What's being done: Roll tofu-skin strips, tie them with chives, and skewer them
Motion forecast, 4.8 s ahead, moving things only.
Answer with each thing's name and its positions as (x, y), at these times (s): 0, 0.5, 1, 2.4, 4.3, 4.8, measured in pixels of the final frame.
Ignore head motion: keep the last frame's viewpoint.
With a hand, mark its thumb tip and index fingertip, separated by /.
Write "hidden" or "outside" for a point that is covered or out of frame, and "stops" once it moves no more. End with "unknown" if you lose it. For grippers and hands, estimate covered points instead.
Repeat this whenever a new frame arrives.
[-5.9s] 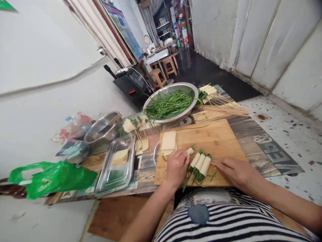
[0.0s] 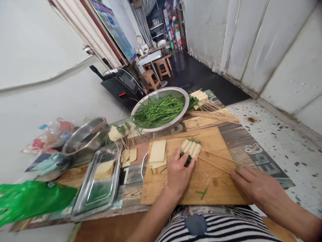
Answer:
bamboo skewer: (216, 166) (215, 167) (213, 166) (204, 160) hidden hidden
left hand: (192, 158)/(190, 152) (192, 159)/(191, 153) (192, 159)/(191, 154) (192, 158)/(191, 152) (173, 178)/(176, 173) (163, 189)/(169, 182)

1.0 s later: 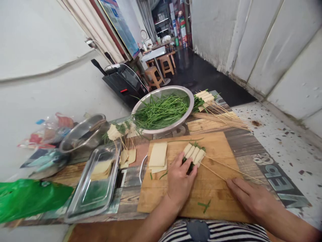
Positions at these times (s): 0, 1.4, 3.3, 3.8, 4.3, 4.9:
skewer of tofu-skin rolls: (195, 154) (195, 153) hidden hidden (102, 155) (102, 155)
bamboo skewer: (216, 174) (208, 167) hidden hidden hidden hidden
left hand: (194, 165)/(193, 159) (194, 164)/(193, 157) (173, 184)/(176, 179) (161, 196)/(168, 189) (165, 191)/(171, 185) (162, 193)/(168, 187)
right hand: (243, 190)/(225, 182) (225, 174)/(214, 176) unknown

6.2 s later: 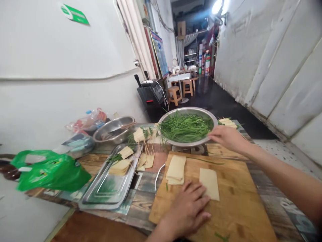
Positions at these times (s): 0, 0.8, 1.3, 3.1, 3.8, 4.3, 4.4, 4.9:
small bunch of chives: hidden hidden (189, 119) (189, 114) (193, 119) (193, 124) stops
left hand: (211, 220)/(211, 203) (212, 216)/(209, 203) (181, 134)/(186, 129) unknown
right hand: (209, 136)/(206, 139) (188, 128)/(190, 129) (191, 123)/(195, 123) (187, 113)/(190, 114) (192, 115)/(192, 117) (196, 125)/(191, 123) (196, 124)/(192, 124) (201, 116)/(198, 117)

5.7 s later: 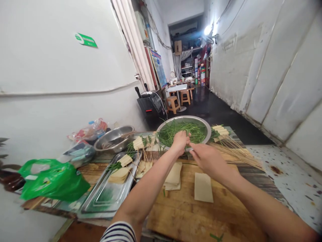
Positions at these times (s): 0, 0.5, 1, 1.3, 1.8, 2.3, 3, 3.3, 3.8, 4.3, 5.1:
tofu-skin sheet: (203, 187) (203, 187) (203, 187) (203, 187) (203, 183) (203, 182) (202, 182) (203, 182) (203, 181) (203, 180) (204, 179)
small bunch of chives: (188, 143) (193, 166) (199, 184) (199, 184) (203, 191) (204, 191) (204, 191) (204, 191) (204, 190) (203, 189) (202, 188)
left hand: (189, 131)/(191, 136) (203, 164)/(201, 165) (209, 183)/(208, 185) (203, 188)/(207, 181) (205, 192)/(206, 194) (203, 193)/(204, 189) (204, 202)/(205, 194) (203, 196)/(205, 194) (203, 196)/(204, 192) (201, 189)/(205, 190) (200, 188)/(203, 194)
right hand: (192, 149)/(187, 140) (200, 164)/(196, 157) (208, 185)/(204, 188) (208, 191)/(204, 195) (209, 195)/(207, 199) (207, 199)/(209, 202) (208, 198)/(210, 202) (207, 201)/(209, 202) (208, 198)/(209, 200) (208, 189)/(206, 194) (207, 193)/(205, 195)

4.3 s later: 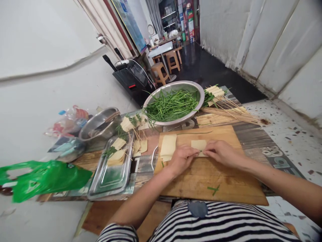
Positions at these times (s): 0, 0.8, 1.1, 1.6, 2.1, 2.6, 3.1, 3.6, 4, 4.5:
left hand: (198, 154)/(202, 153) (197, 153)/(201, 157) (200, 159)/(199, 156) (201, 154)/(198, 158) (199, 154)/(199, 155) (198, 154)/(199, 156) (198, 152)/(199, 153) (197, 152)/(197, 151) (196, 151)/(197, 148) (197, 144)/(198, 145)
right hand: (205, 152)/(204, 156) (204, 156)/(203, 157) (201, 155)/(205, 159) (203, 154)/(203, 157) (201, 154)/(203, 159) (200, 153)/(201, 156) (202, 154)/(203, 156) (203, 152)/(202, 152) (202, 150)/(202, 152) (201, 146)/(202, 149)

